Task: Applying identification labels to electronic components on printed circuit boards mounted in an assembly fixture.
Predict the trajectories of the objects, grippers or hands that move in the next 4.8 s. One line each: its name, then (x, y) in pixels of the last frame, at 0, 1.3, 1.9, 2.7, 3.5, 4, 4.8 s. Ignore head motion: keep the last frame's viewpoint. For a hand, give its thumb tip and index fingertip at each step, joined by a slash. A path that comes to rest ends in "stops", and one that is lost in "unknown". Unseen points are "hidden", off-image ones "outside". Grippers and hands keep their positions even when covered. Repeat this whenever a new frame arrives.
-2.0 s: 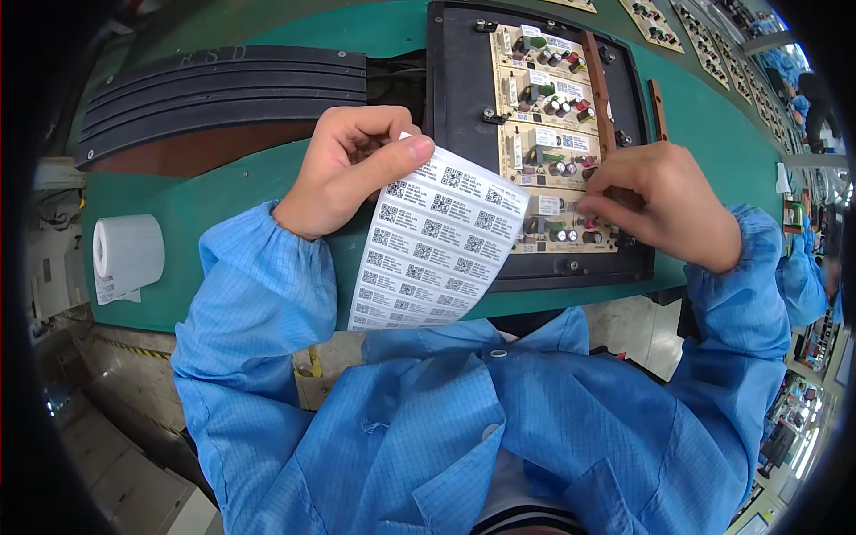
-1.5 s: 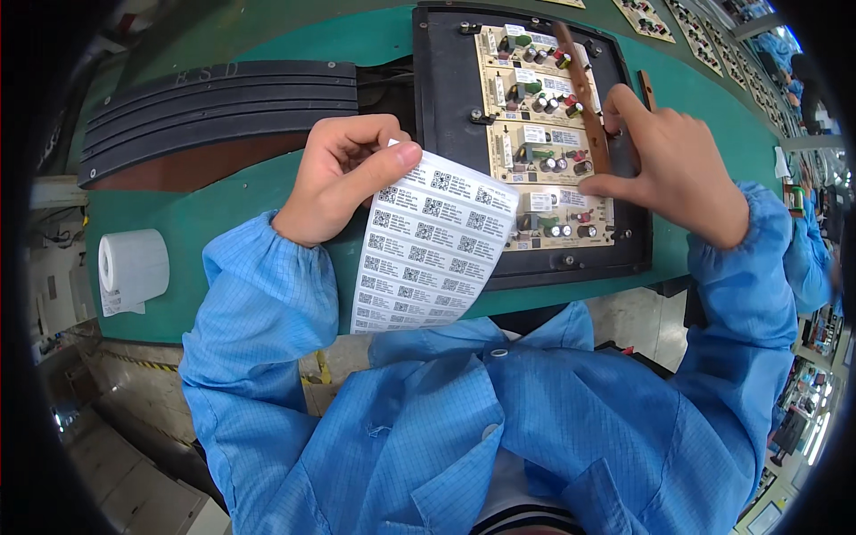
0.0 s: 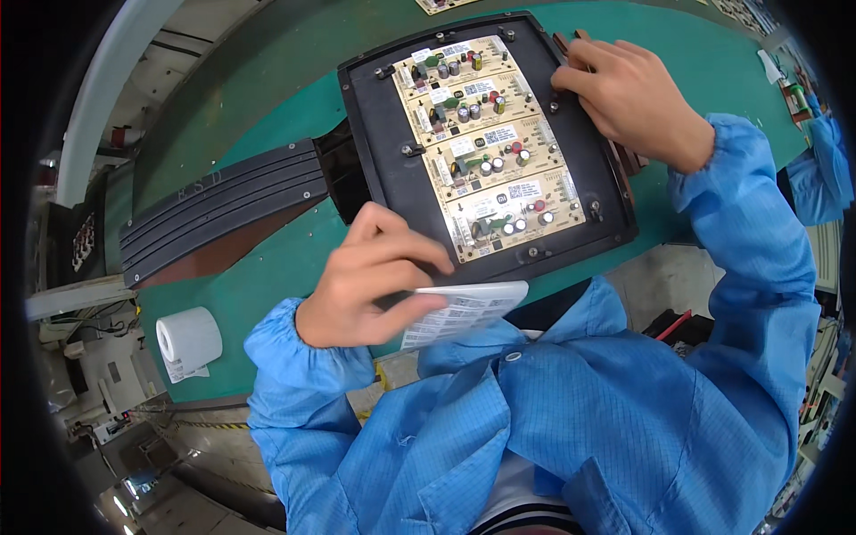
sheet of QR code labels: (461, 310) (394, 269) stops
beige circuit board panel: (487, 147) (487, 147) (475, 135) (342, 15) stops
left hand: (435, 304)/(416, 290) (347, 187)/(351, 219) (353, 185)/(366, 204) (369, 175)/(381, 199) (371, 180)/(377, 208) (350, 159)/(366, 182) (345, 158)/(370, 171)
right hand: (582, 87)/(556, 71) (471, 182)/(445, 145) (473, 180)/(485, 137) (335, 27)/(348, 14) (620, 21)/(637, 37) stops

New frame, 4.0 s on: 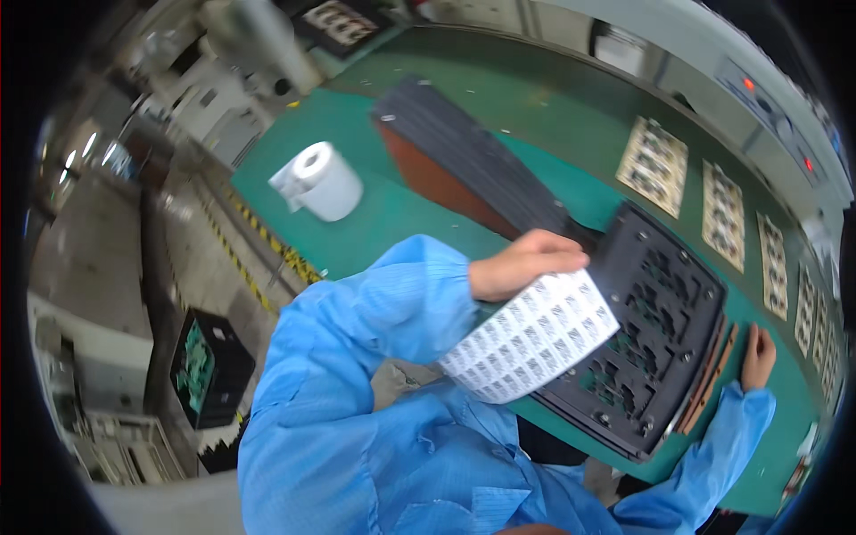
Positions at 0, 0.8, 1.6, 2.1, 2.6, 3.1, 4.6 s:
sheet of QR code labels: (532, 337) (529, 334) (409, 361) (394, 323) (397, 321) (390, 321) (426, 478)
black fixture tray: (341, 27) (341, 27) (341, 27) (341, 27) (360, 36) (383, 50) (685, 395)
beige circuit board panel: (340, 23) (340, 23) (340, 23) (340, 23) (361, 34) (384, 47) (687, 377)
left hand: (583, 259)/(573, 278) (580, 253)/(581, 275) (315, 147)/(334, 127) (372, 77)/(363, 67) (360, 73)/(347, 58) (392, 70)/(381, 62) (587, 404)/(588, 395)
right hand: (756, 324)/(753, 342) (755, 325)/(753, 343) (425, 386)/(442, 368) (418, 353)/(424, 336) (422, 353)/(423, 330) (414, 349)/(417, 332) (434, 504)/(437, 498)

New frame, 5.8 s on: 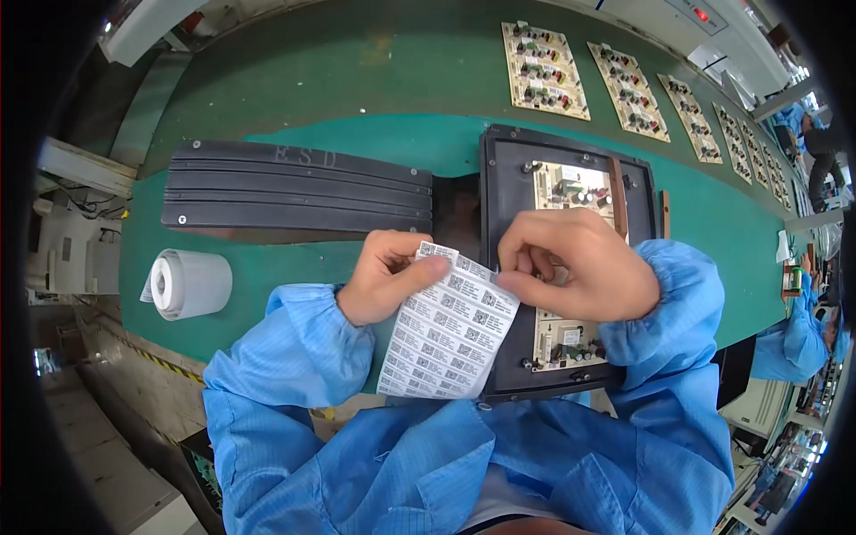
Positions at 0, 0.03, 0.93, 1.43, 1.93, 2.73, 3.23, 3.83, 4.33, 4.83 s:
sheet of QR code labels: (445, 328) (444, 328) (447, 333) (451, 347) (453, 358) (435, 349) (429, 327) (433, 338) stops
small white QR label: hidden hidden hidden hidden hidden (382, 226) (352, 313) (590, 179) (583, 175) (588, 180)
small white QR label: hidden hidden hidden hidden (397, 259) (454, 197) (390, 252) (579, 142) (589, 183) (597, 234)
small white QR label: hidden hidden (485, 236) (453, 224) hidden hidden hidden hidden hidden (599, 174)
left hand: (441, 269)/(449, 278) (440, 271)/(449, 279) (432, 274)/(431, 281) (446, 302)/(437, 296) (455, 301)/(444, 292) (444, 264)/(436, 269) (453, 298)/(444, 305) (426, 265)/(423, 286) (427, 270)/(425, 288) (431, 267)/(430, 284)
right hand: (512, 288)/(517, 270) (513, 293)/(516, 274) (513, 266)/(507, 240) (488, 274)/(466, 201) (490, 313)/(455, 273) (476, 311)/(467, 268) (469, 332)/(446, 309) (593, 170)/(589, 91) (588, 172)/(582, 97) (602, 235)/(621, 172)

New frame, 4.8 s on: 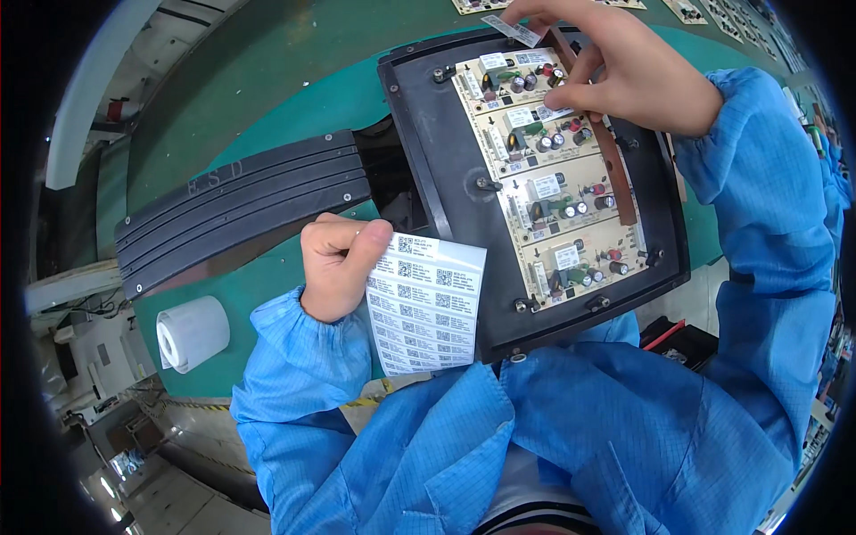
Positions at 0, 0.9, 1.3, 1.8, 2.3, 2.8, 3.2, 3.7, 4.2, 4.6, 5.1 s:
small white QR label: (554, 111) (556, 109) (543, 116) (527, 125) (522, 121) (546, 124) (552, 119) (553, 109) stops
small white QR label: (512, 29) hidden hidden hidden hidden hidden hidden (581, 96) (579, 169) stops
right hand: (567, 111)/(531, 7) (589, 166)/(544, 93) (586, 151)/(538, 103) (576, 161)/(543, 117) (577, 155)/(544, 117) (584, 163)/(552, 119) (584, 166)/(548, 118) (585, 162)/(596, 78) (615, 226)/(626, 217) (605, 235)/(609, 216) (615, 234)/(624, 213)

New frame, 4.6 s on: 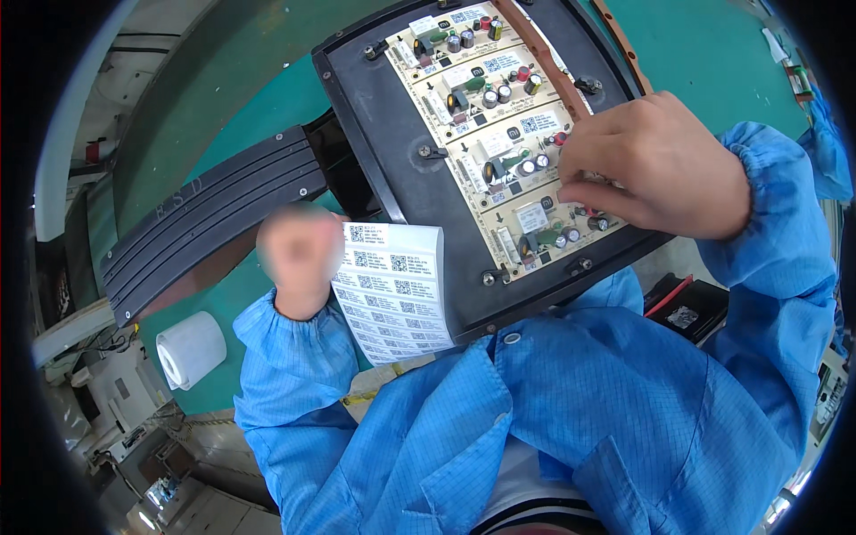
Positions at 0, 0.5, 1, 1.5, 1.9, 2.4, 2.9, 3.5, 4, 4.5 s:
sheet of QR code labels: (391, 290) (392, 290) (393, 289) (383, 288) (384, 285) (409, 287) (409, 290) (405, 288) (404, 286) (403, 280)
brown clamping bar: (551, 67) (551, 67) (551, 67) (551, 67) (553, 77) (641, 70) (638, 73) stops
left hand: (331, 216)/(351, 240) (332, 213)/(353, 240) (334, 211)/(356, 241) (325, 206)/(348, 236) (327, 204)/(348, 236) (362, 212)/(383, 226) (373, 209)/(391, 226) (362, 215)/(382, 232) (356, 215)/(376, 233) (349, 202)/(374, 220)
right hand: (582, 191)/(584, 170) (591, 187)/(598, 163) (583, 178)/(596, 139) (567, 176)/(595, 124) (598, 138)/(596, 100) (695, 112)/(690, 78) outside (515, 127)/(447, 92) (623, 83)/(575, 31) (655, 169)/(619, 59)

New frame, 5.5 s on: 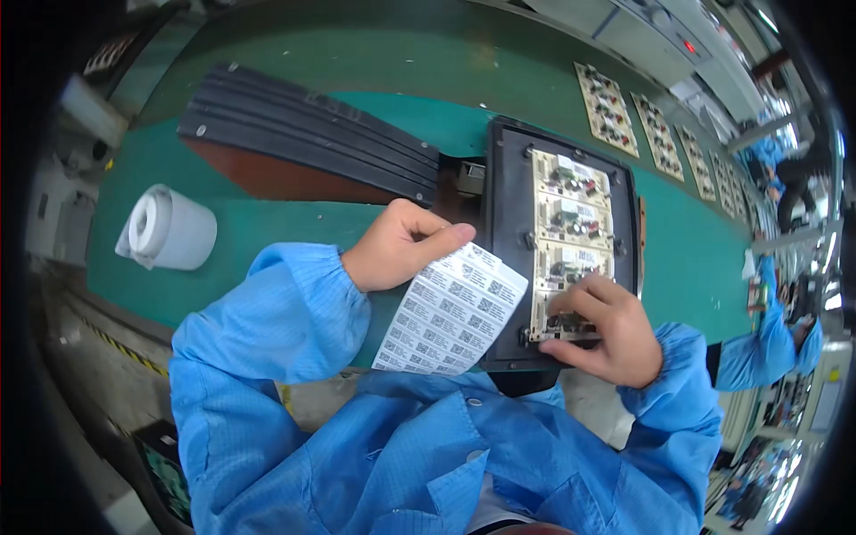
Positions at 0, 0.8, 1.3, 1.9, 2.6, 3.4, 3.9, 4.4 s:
sheet of QR code labels: (448, 314) (451, 311) (445, 315) (426, 313) (426, 315) (424, 314) (425, 317) (438, 319)
beige circuit board panel: (572, 245) (522, 70) (538, 82) stops
left hand: (467, 231)/(466, 254) (469, 238)/(470, 258) (458, 241)/(451, 262) (429, 236)/(414, 255) (431, 238)/(407, 258) (429, 240)/(404, 260) (428, 242)/(395, 262) (444, 243)/(408, 266)
right hand: (557, 348)/(565, 315) (507, 102)/(521, 85) (696, 183)/(685, 186) (685, 247)/(689, 237) (676, 242)/(680, 234) (661, 240)/(656, 225) stops

